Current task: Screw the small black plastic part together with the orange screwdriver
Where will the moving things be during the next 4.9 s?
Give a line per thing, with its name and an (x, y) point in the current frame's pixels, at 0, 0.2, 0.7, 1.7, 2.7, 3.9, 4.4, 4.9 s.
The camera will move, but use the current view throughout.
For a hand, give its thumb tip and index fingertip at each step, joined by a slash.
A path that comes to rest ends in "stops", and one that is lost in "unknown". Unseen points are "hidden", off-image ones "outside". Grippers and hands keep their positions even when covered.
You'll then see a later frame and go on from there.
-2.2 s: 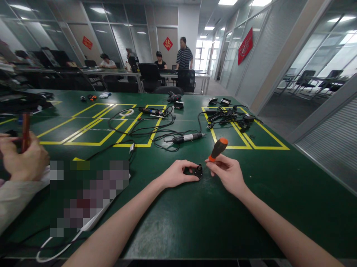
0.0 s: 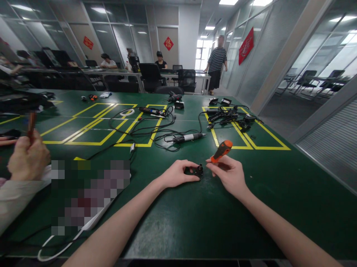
left hand: (200, 180)/(201, 170) (200, 181)/(201, 170) (200, 180)/(201, 170) (200, 180)/(201, 170) (200, 180)/(201, 169) (189, 173)/(201, 170) (190, 177)/(201, 170) (193, 178)/(201, 171)

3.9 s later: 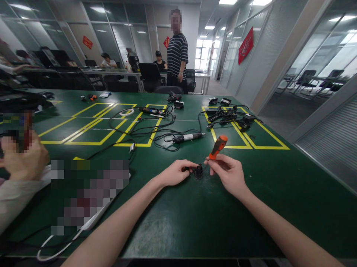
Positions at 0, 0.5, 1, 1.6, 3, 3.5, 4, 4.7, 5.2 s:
left hand: (189, 173)/(201, 169) (190, 177)/(201, 169) (193, 178)/(201, 170) (199, 180)/(202, 171) stops

